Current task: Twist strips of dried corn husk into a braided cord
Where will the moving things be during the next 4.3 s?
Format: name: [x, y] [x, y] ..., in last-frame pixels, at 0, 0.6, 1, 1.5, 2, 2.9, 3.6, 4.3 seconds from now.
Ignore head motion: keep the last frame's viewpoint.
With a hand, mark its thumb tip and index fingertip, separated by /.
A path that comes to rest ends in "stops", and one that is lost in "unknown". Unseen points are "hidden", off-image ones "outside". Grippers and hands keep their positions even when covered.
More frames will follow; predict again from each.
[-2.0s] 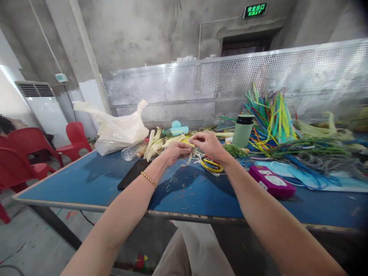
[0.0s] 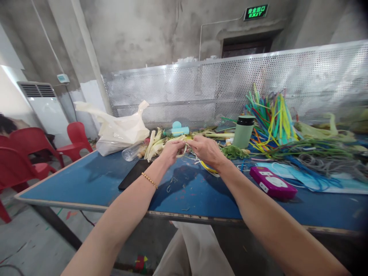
left hand: [188, 144]/[186, 145] [189, 142]/[185, 144] [187, 141]/[183, 141] [186, 140]/[183, 138] [189, 141]/[185, 140] [194, 142]/[189, 141] [188, 141]/[184, 140] [187, 142]/[184, 139]
right hand: [190, 145]/[188, 146] [191, 148]/[187, 146] [194, 143]/[188, 141] [184, 146]/[182, 149] [191, 137]/[192, 141] [191, 139]/[194, 144] [190, 143]/[192, 147] [189, 148]/[185, 146]

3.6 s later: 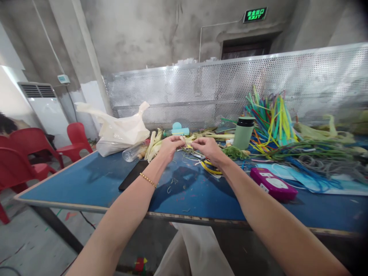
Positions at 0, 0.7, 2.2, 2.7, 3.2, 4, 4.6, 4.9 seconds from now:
left hand: [189, 142]/[185, 141] [187, 143]/[185, 140] [194, 152]/[194, 143] [193, 152]/[194, 143] [196, 151]/[194, 144] [192, 153]/[191, 147] stops
right hand: [191, 144]/[193, 148] [190, 149]/[185, 148] [191, 146]/[194, 147] [189, 147]/[195, 147] [188, 148]/[194, 148] [197, 146]/[194, 145] [194, 152]/[190, 149] [193, 150]/[193, 151]

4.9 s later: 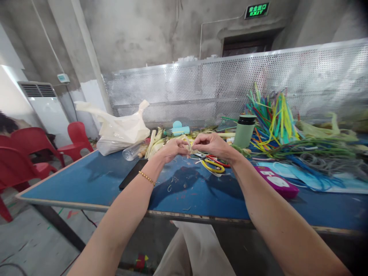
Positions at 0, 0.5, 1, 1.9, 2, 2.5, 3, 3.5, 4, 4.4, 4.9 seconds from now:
pale corn husk braid: [190, 146] [189, 146] [190, 148] [191, 150] [190, 151] [189, 152] [190, 153] [191, 155] [192, 156] [188, 145] [190, 147]
left hand: [194, 154]/[191, 147] [193, 155]/[191, 148] [192, 153]/[192, 145] [194, 157]/[193, 149] [193, 158]/[194, 150] [192, 159]/[192, 154] [193, 161]/[192, 156] [195, 164]/[193, 159] [195, 165]/[193, 160] [194, 152]/[192, 146] [197, 153]/[194, 147]
right hand: [193, 148]/[193, 149] [190, 146]/[192, 151] [193, 149]/[193, 151] [193, 151]/[193, 153] [192, 151]/[193, 154] [190, 153]/[189, 153] [188, 152]/[186, 154] [188, 151]/[185, 153] [187, 149]/[186, 151] [195, 133]/[200, 142] [190, 143]/[195, 148]

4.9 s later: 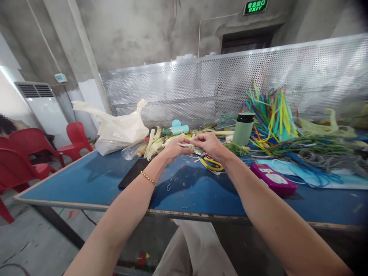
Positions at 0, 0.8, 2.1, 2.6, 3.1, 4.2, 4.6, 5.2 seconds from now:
left hand: [196, 151]/[193, 145] [196, 155]/[196, 149] [195, 149]/[192, 148] [194, 150]/[190, 152] [187, 141]/[187, 143] [188, 142]/[187, 141] [193, 144]/[191, 144] [193, 144]/[191, 144]
right hand: [188, 141]/[194, 146] [191, 142]/[193, 146] [194, 147]/[193, 149] [192, 147]/[193, 149] [186, 145]/[193, 149] [195, 139]/[196, 144] [190, 137]/[194, 141] [190, 137]/[195, 141]

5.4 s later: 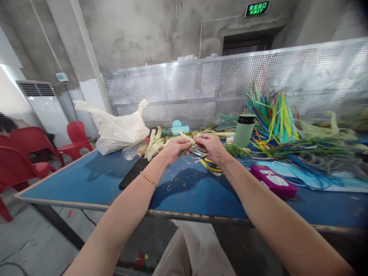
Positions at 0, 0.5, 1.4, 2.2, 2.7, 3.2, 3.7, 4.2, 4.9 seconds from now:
left hand: [195, 145]/[193, 145] [195, 146]/[193, 146] [196, 149]/[194, 152] [199, 153]/[191, 156] [189, 141]/[187, 143] [189, 139]/[186, 143] [188, 137]/[186, 141] [192, 141]/[190, 142] [191, 141]/[188, 141]
right hand: [191, 138]/[198, 143] [193, 136]/[198, 142] [192, 142]/[195, 147] [189, 145]/[191, 148] [189, 143]/[191, 149] [187, 145]/[190, 147] [190, 141]/[191, 145] [190, 146]/[192, 150] [189, 147]/[191, 152]

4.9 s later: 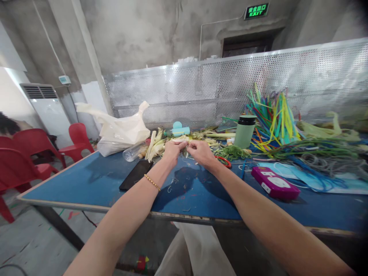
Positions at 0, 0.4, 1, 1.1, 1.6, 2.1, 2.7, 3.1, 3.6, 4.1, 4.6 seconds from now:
pale corn husk braid: [186, 144] [185, 145] [185, 144] [188, 151] [193, 149] [193, 146] [188, 144] stops
left hand: [191, 143]/[189, 142] [189, 143]/[187, 141] [191, 147]/[189, 148] [194, 150]/[192, 153] [198, 149]/[192, 154] [200, 151]/[194, 155] [194, 148]/[191, 151] [191, 151]/[190, 150] [194, 149]/[190, 150] [193, 149]/[190, 151] [191, 150]/[190, 152]
right hand: [189, 148]/[191, 154] [189, 149]/[190, 154] [191, 142]/[193, 150] [194, 142]/[193, 144] [192, 146]/[195, 149] stops

